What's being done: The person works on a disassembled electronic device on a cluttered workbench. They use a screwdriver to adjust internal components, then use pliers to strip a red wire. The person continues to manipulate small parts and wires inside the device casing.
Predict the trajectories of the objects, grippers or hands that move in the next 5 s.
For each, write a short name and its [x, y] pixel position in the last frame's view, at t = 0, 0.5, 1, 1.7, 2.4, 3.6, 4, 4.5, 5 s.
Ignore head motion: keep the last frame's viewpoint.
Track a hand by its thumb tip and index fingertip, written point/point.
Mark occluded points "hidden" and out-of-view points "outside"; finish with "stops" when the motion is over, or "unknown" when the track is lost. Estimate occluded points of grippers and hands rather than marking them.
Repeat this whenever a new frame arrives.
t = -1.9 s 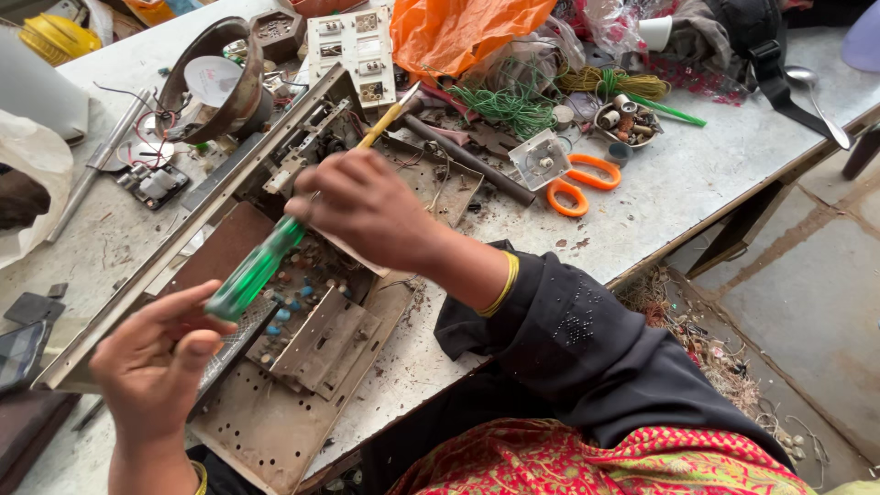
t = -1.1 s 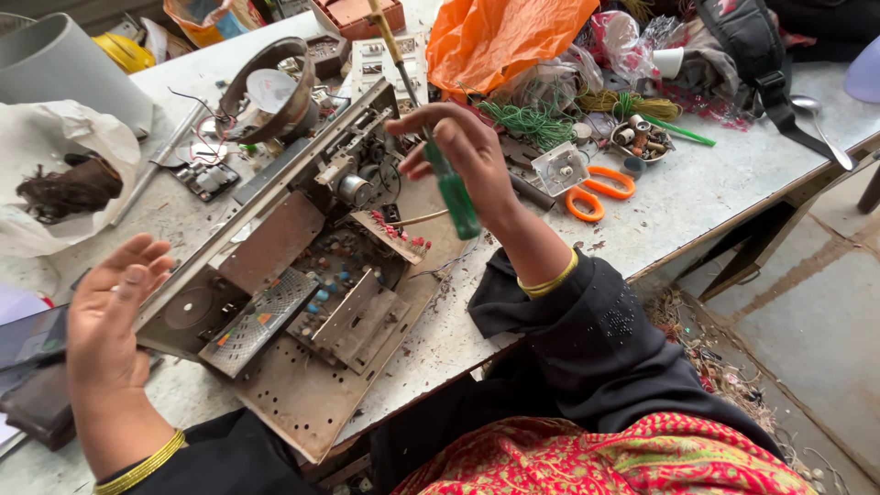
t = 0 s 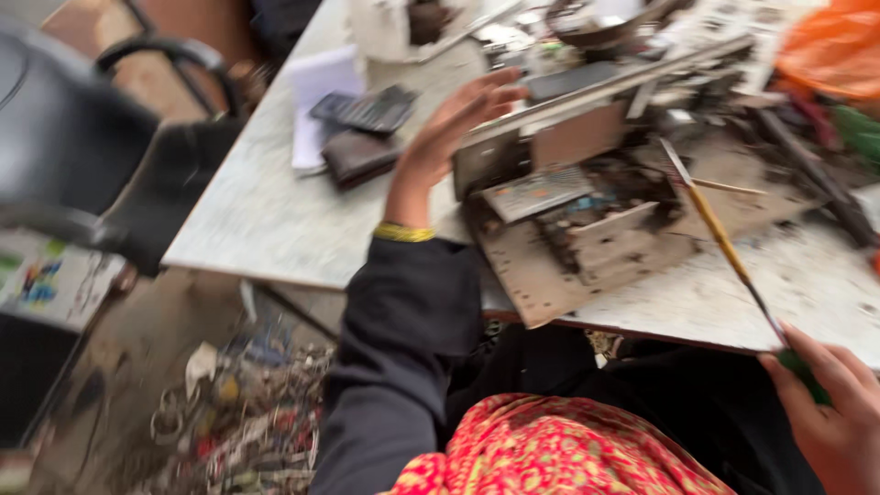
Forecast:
green-handled screwdriver with yellow shaft sleeve: [740, 268] [751, 275] [736, 282] [751, 288] [759, 282] hidden [749, 254] [739, 266] [727, 282]
black smartphone: [360, 110] [360, 110] [365, 117] [379, 94] [382, 140] [383, 141] [389, 136] [376, 132] [363, 130]
left hand: [481, 101]/[514, 74] [365, 83]/[333, 77] [365, 112]/[302, 113] [358, 85]/[357, 72] [369, 161]/[325, 110] [411, 161]/[346, 107] [403, 174]/[352, 106] [395, 167]/[337, 103] [383, 148]/[321, 96]
right hand: [768, 364]/[786, 330] [776, 369]/[794, 347] [761, 369]/[779, 351] [765, 380]/[785, 361] [772, 373]/[789, 359] [754, 368]/[763, 372] [745, 370]/[755, 370] unknown

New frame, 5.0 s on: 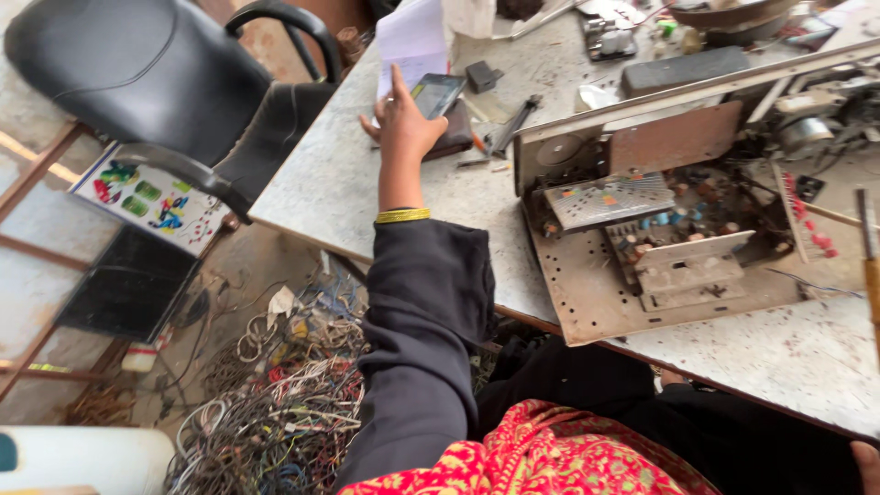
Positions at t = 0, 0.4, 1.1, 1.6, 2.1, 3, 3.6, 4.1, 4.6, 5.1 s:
green-handled screwdriver with yellow shaft sleeve: [832, 324] [809, 340] [838, 424] [763, 402] [812, 436] outside outside outside outside outside
black smartphone: [426, 102] [408, 111] stops
left hand: [446, 121]/[391, 63] [515, 83]/[498, 39] [489, 83]/[517, 65] [491, 78]/[523, 69] [511, 84]/[513, 74] [634, 261]/[629, 259] [685, 290]/[684, 263] [702, 164]/[715, 147] [696, 166]/[708, 146] [675, 166]/[691, 146]

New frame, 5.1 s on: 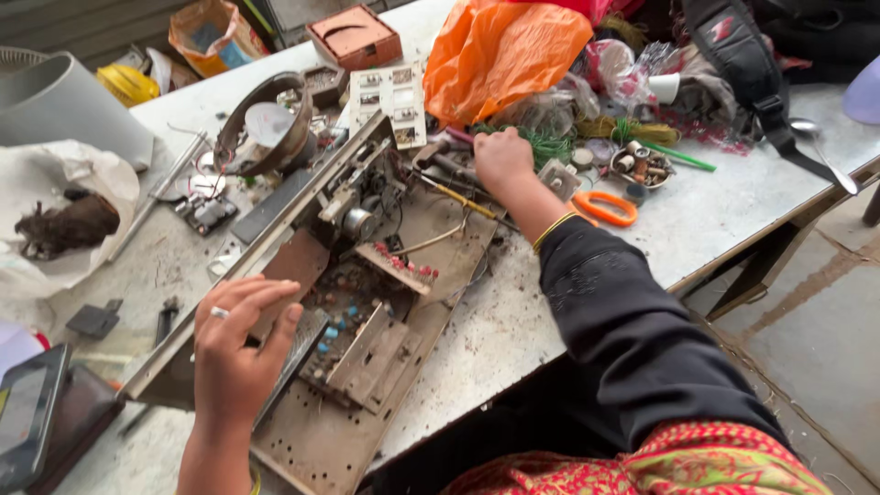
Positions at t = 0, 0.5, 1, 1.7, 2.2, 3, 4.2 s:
pliers with red and pink handles: [474, 140] [479, 145] [530, 96] [256, 352] [227, 398] [263, 371] [281, 367]
left hand: [295, 306]/[290, 287] [297, 308]/[291, 291] [306, 311]/[298, 291] [234, 367]/[241, 356] [218, 401]/[244, 390] [199, 409]/[257, 380] [207, 381]/[241, 252]
right hand: [482, 156]/[488, 149] [488, 147]/[482, 139] [536, 85]/[541, 67] [309, 339]/[293, 293] [306, 359]/[301, 326] [311, 360]/[306, 325] [314, 363]/[307, 324]

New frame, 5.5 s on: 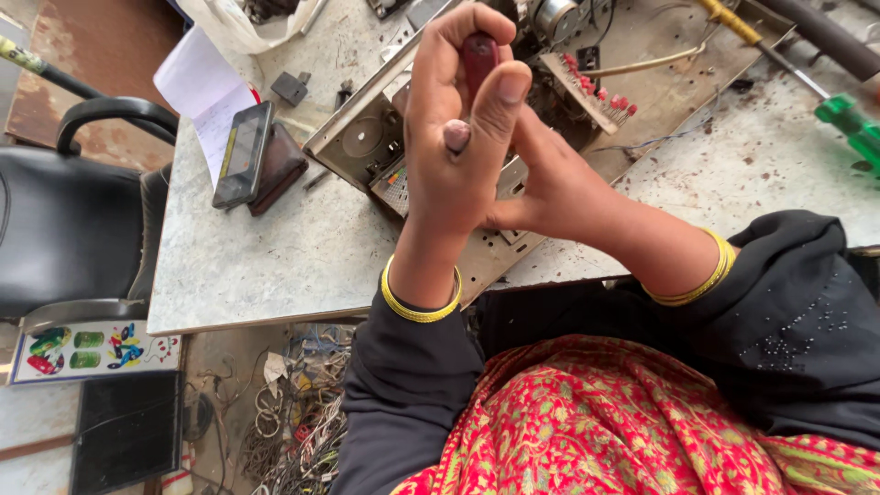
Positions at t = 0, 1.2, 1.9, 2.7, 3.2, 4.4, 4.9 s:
pliers with red and pink handles: [472, 124] [463, 144] [519, 83] [551, 143] [502, 138] [469, 146] [475, 140]
left hand: [514, 78]/[501, 46] [406, 60]/[470, 54] [600, 75]/[520, 21] [543, 123]/[549, 67] [477, 114]/[485, 63] [466, 64]/[533, 28] [439, 57]/[522, 44]
right hand: [469, 216]/[473, 87] [452, 202]/[462, 130] [470, 187]/[459, 129] [518, 177]/[520, 78] [492, 176]/[468, 132] [473, 184]/[445, 154] [471, 171]/[450, 151]

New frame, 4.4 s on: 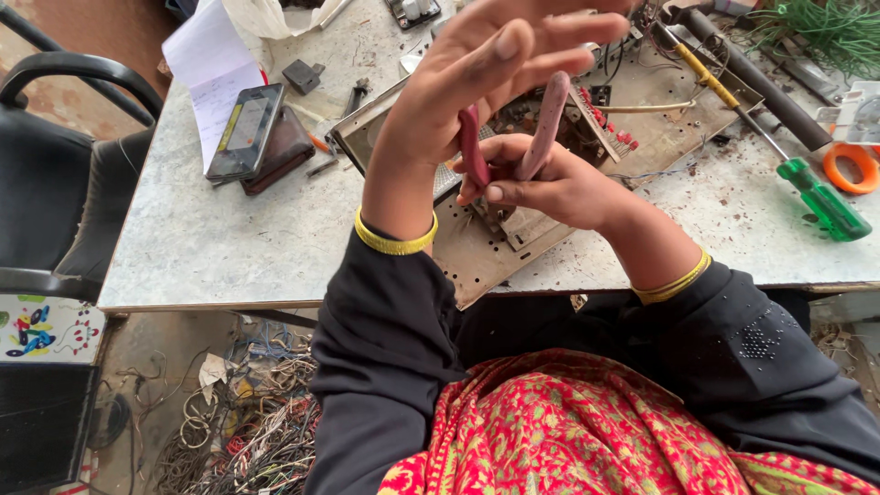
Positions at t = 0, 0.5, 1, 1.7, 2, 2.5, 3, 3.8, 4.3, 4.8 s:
pliers with red and pink handles: [503, 154] [511, 148] [508, 145] [500, 126] [490, 144] [506, 140] [506, 142] [504, 128] [524, 136] [528, 173]
left hand: [542, 72]/[590, 59] [524, 59]/[581, 69] [523, 26]/[562, 47] [542, 69]/[541, 62] [560, 90]/[525, 66] [593, 145]/[530, 68] [601, 126]/[524, 77] [591, 136]/[524, 60] [560, 179]/[525, 122] [572, 200]/[525, 158]
right hand: [491, 193]/[464, 164] [493, 181]/[470, 161] [489, 209]/[489, 127] [454, 182]/[483, 101] [463, 180]/[470, 112] [464, 205]/[464, 153] [468, 210]/[452, 169] [455, 146]/[464, 44] [510, 113]/[484, 87] [554, 107]/[509, 107]

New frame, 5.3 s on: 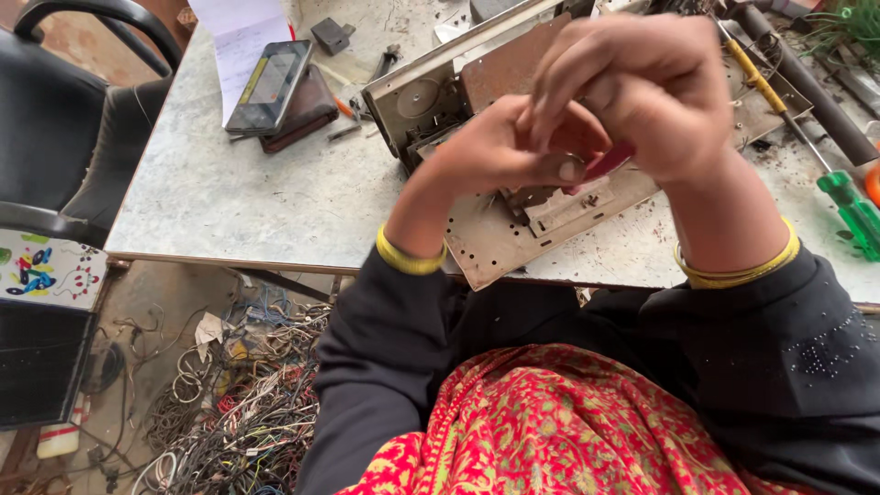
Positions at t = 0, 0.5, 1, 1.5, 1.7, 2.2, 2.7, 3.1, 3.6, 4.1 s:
pliers with red and pink handles: [584, 154] [574, 148] [554, 123] [589, 134] [581, 132] [563, 93] [546, 98] [459, 181] [530, 157] [568, 165]
left hand: [575, 185]/[594, 156] [588, 142]/[604, 146] [548, 96]/[597, 109] [609, 198]/[597, 99] [598, 188]/[588, 110] [573, 108]/[565, 96] [600, 151]/[577, 71] [551, 186]/[571, 146] [571, 186]/[570, 178] [609, 204]/[613, 93]
right hand: [603, 103]/[554, 116] [568, 91]/[531, 124] [479, 120]/outside [587, 122]/[570, 91] [573, 138]/[573, 102] [523, 106]/outside [528, 76]/[510, 69] [439, 199]/[446, 196] [518, 99]/[503, 97] [555, 86]/[548, 45]

